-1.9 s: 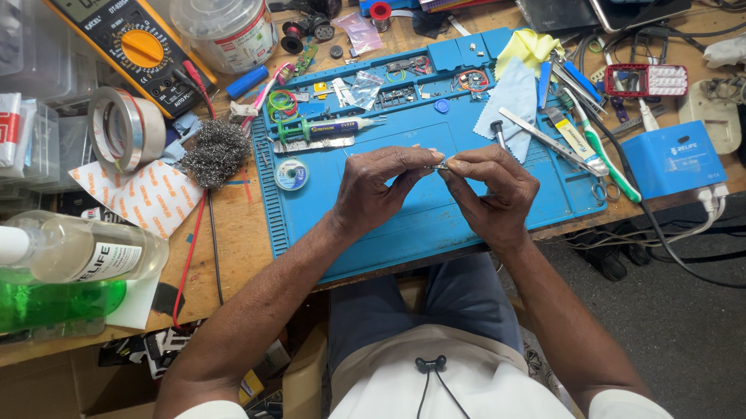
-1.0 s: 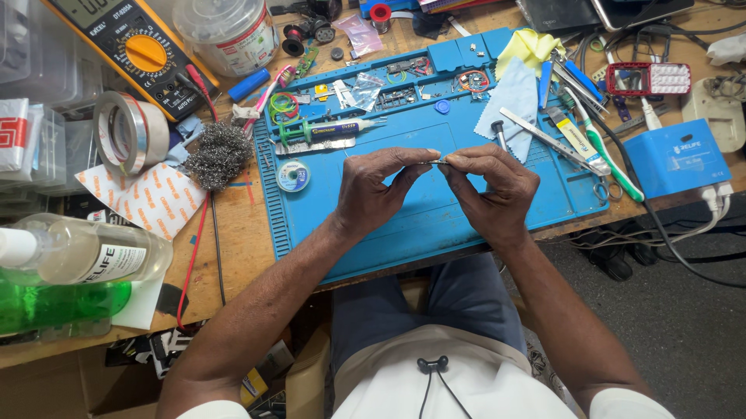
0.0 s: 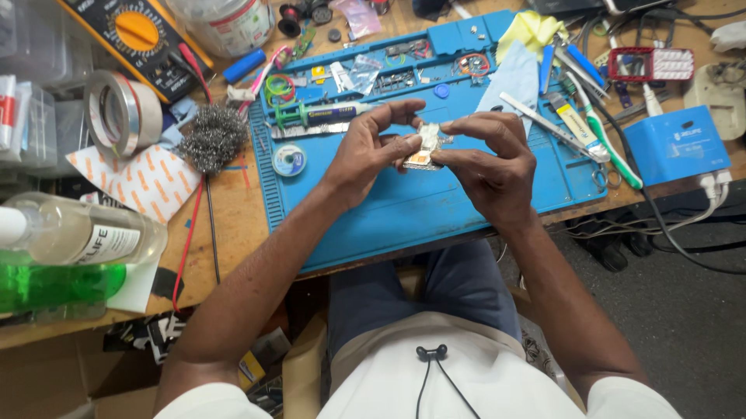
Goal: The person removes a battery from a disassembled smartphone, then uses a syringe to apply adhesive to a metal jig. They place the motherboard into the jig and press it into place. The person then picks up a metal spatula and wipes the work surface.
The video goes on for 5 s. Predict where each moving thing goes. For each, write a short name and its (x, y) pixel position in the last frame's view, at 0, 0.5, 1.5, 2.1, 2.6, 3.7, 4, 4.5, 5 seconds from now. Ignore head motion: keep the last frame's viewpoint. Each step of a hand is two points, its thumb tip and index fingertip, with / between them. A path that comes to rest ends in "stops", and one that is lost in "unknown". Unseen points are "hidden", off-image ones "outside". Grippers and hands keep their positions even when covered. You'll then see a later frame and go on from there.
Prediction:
smartphone motherboard: (424, 148) (422, 134) (421, 135) (426, 142) (446, 162) (448, 164) (451, 154) (455, 141) (454, 142)
metal board-holder jig: hidden hidden hidden hidden hidden hidden hidden (77, 289) (34, 291)
green spray bottle: (52, 286) (52, 286) (52, 286) (52, 286) (52, 286) (52, 286) (52, 286) (52, 286) (16, 245)
left hand: (417, 139)/(421, 103) (420, 138)/(416, 97) (416, 137)/(419, 110) (416, 144)/(415, 110) (271, 144)/(258, 118) (211, 205)/(183, 175) (15, 274)/outside (101, 295)/(82, 299) (60, 307)/(43, 311)
right hand: (439, 160)/(437, 153) (450, 152)/(440, 151) (443, 160)/(439, 152) (452, 154)/(455, 126) (466, 160)/(470, 129) (474, 163)/(472, 135) (470, 150)/(469, 127) (465, 135)/(464, 110) (471, 136)/(474, 114)

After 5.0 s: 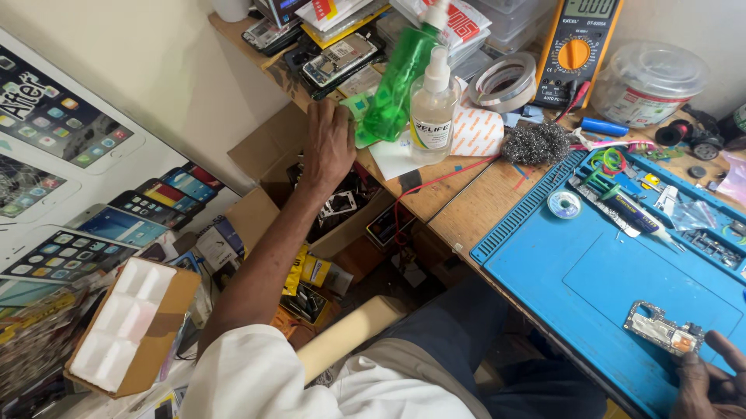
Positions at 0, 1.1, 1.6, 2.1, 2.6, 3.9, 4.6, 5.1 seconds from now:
smartphone motherboard: (662, 331) (662, 328) (665, 328) (666, 336) (714, 404) (620, 335) (629, 320) (581, 259)
metal board-holder jig: (359, 108) (370, 123) (379, 117) (372, 190) (601, 313) (622, 324) (622, 324) (600, 310)
green spray bottle: (400, 84) (348, 23) (389, 98) stops
left hand: (352, 126)/(347, 120) (389, 62)/(363, 9) (365, 122)/(364, 117) (341, 206)/(350, 194) (565, 290)/(584, 287) (594, 328)/(668, 313) (597, 339)/(642, 284) (554, 282)/(582, 230)
right hand: (689, 346)/(716, 336) (684, 319)/(714, 310) (684, 324)/(714, 315) (699, 365)/(728, 357) outside (650, 369)/(664, 353) (649, 366)/(675, 349) (633, 336)/(653, 303)

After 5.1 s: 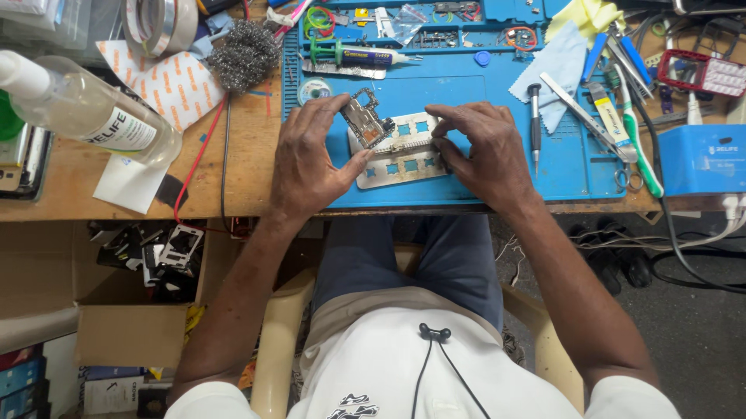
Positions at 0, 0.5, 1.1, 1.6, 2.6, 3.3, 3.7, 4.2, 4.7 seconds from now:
smartphone motherboard: (365, 119) (361, 120) (419, 137) (419, 138) stops
left hand: (366, 154)/(345, 95) (369, 156)/(347, 92) (408, 172)/(411, 111) (409, 174)/(411, 111) (410, 173)/(410, 110) stops
right hand: (441, 144)/(430, 109) (432, 130)/(428, 95) (473, 138)/(479, 107) (455, 132)/(454, 102) (448, 120)/(437, 95) (446, 121)/(438, 96) (447, 120)/(440, 95) (455, 150)/(452, 136) (451, 145)/(452, 136)

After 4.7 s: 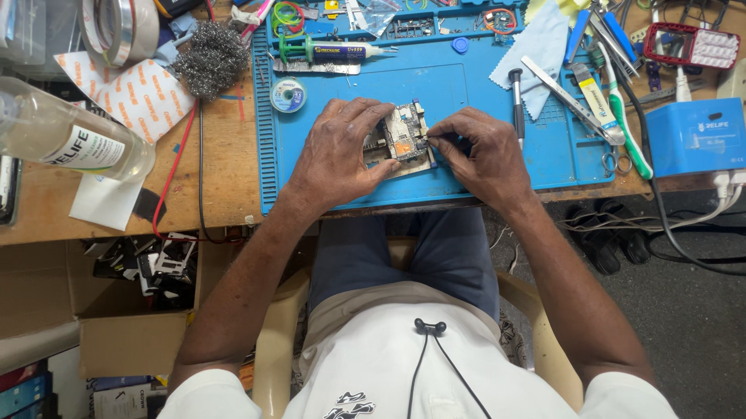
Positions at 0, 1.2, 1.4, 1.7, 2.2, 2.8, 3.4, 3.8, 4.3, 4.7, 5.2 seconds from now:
left hand: (394, 168)/(389, 108) (395, 166)/(392, 104) (397, 167)/(390, 94) (399, 167)/(387, 86) (377, 152)/(371, 139) (382, 150)/(375, 140) stops
right hand: (431, 141)/(431, 132) (440, 138)/(437, 122) (425, 151)/(425, 116) (410, 171)/(403, 87) (412, 171)/(406, 92) (412, 171)/(408, 98) stops

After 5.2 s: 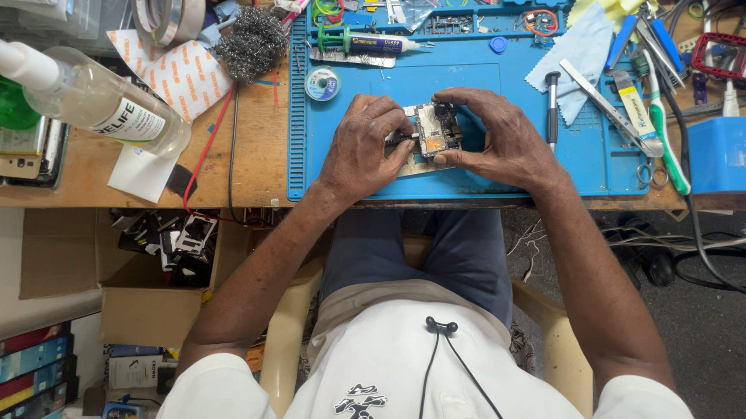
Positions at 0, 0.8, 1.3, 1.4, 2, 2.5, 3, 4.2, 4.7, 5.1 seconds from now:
left hand: (411, 144)/(404, 134) (411, 145)/(404, 135) (406, 149)/(404, 134) (410, 153)/(410, 135) (420, 137)/(414, 140) (410, 150)/(403, 138) (410, 148)/(403, 137) (423, 164)/(413, 104) (420, 161)/(414, 101) (429, 163)/(423, 98)
right hand: (436, 170)/(441, 99) (438, 170)/(441, 98) (437, 167)/(442, 97) (437, 166)/(443, 96) (440, 164)/(445, 95) (439, 165)/(444, 96) (438, 163)/(443, 95) (462, 134)/(463, 108) (464, 140)/(463, 130) (467, 131)/(466, 116)

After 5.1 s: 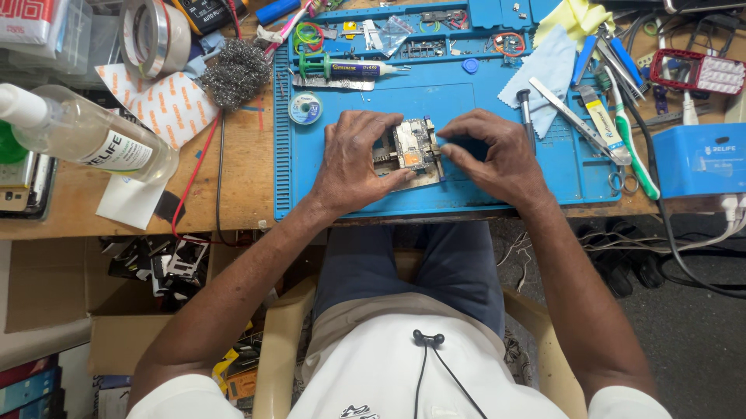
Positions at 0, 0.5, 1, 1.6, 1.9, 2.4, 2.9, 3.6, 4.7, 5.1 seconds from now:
left hand: (410, 180)/(400, 118) (413, 182)/(400, 123) (415, 183)/(400, 121) (415, 184)/(401, 120) (413, 183)/(400, 119) (413, 181)/(399, 118) (413, 179)/(400, 116) (413, 180)/(402, 116) (400, 166)/(394, 153) (396, 166)/(391, 154)
right hand: (444, 148)/(443, 134) (434, 125)/(438, 119) (438, 122)/(438, 114) (441, 155)/(443, 144) (441, 155)/(445, 146) (444, 164)/(444, 154) (446, 161)/(445, 151) (420, 178)/(417, 105) (427, 172)/(427, 98) (424, 174)/(417, 101)

